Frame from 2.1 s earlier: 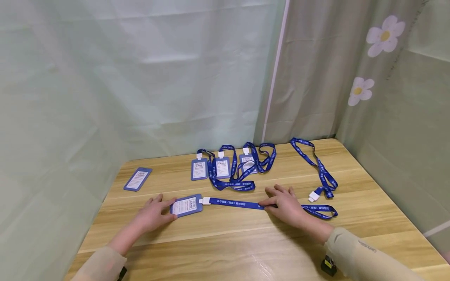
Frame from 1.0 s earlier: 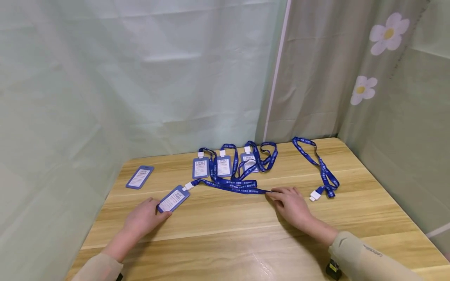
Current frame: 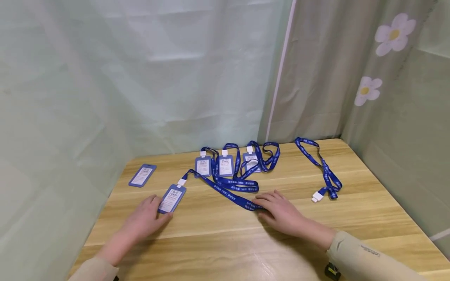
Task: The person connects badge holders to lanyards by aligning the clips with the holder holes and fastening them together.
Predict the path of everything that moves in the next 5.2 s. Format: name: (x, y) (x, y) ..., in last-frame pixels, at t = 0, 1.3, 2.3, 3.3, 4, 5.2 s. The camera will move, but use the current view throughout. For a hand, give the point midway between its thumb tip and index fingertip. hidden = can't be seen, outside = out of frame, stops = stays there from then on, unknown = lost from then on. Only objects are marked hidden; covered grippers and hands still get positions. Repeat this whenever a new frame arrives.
blue badge holder with attached lanyard: (172, 199) (170, 185) (172, 176) (180, 171) stops
left hand: (159, 209) (169, 199) (170, 192) unknown
right hand: (248, 209) (223, 213) (224, 211) (222, 200) (234, 194) (285, 186)

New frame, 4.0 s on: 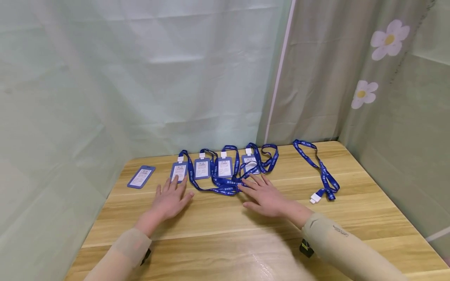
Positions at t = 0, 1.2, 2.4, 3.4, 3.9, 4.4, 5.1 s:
blue lanyard with white clip: (321, 168) (321, 168) (320, 167) (328, 162) (363, 193) (351, 196) (348, 196)
left hand: (181, 185) (233, 204) (286, 228) (292, 228) unknown
right hand: (233, 195) (283, 187) (311, 192) (349, 132) (325, 136) (281, 189) (277, 194)

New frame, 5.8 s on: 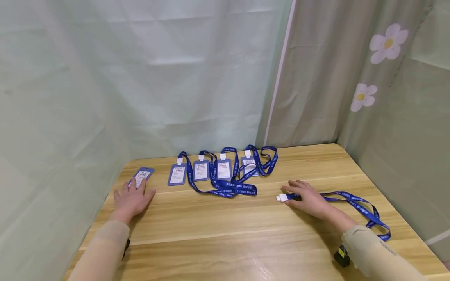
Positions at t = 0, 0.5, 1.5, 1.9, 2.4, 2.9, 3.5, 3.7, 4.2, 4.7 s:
blue lanyard with white clip: (348, 198) (348, 198) (349, 198) (349, 198) (348, 198) (348, 198) (345, 199) (341, 201) (340, 202) (335, 206)
blue badge holder: (140, 177) (141, 178) (146, 186) (150, 193) (158, 201) (176, 212) (210, 217) (221, 217) (225, 217) (234, 215)
left hand: (141, 185) (136, 188) (142, 192) (136, 196) (144, 203) (165, 213) (199, 217) (209, 217) (208, 216) (215, 215)
right hand: (277, 195) (277, 196) (277, 196) (276, 196) (276, 197) (275, 198) (272, 205) (268, 209) (266, 212) (259, 211)

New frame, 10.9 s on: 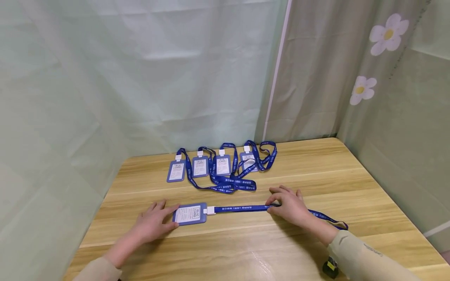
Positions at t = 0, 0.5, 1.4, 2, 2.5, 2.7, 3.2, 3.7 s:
blue lanyard with white clip: (264, 208) (238, 205) (207, 196) (210, 197) (188, 198) (184, 196) (182, 194) (175, 191)
blue badge holder: (190, 214) (166, 213) (146, 207) (146, 208) (139, 199) (139, 195) (139, 193) (143, 183)
left hand: (171, 216) (146, 216) (130, 225) (139, 227) (139, 213) (140, 207) (137, 209) (140, 194)
right hand: (260, 209) (263, 208) (241, 216) (243, 223) (216, 224) (209, 221) (208, 231) (202, 219)

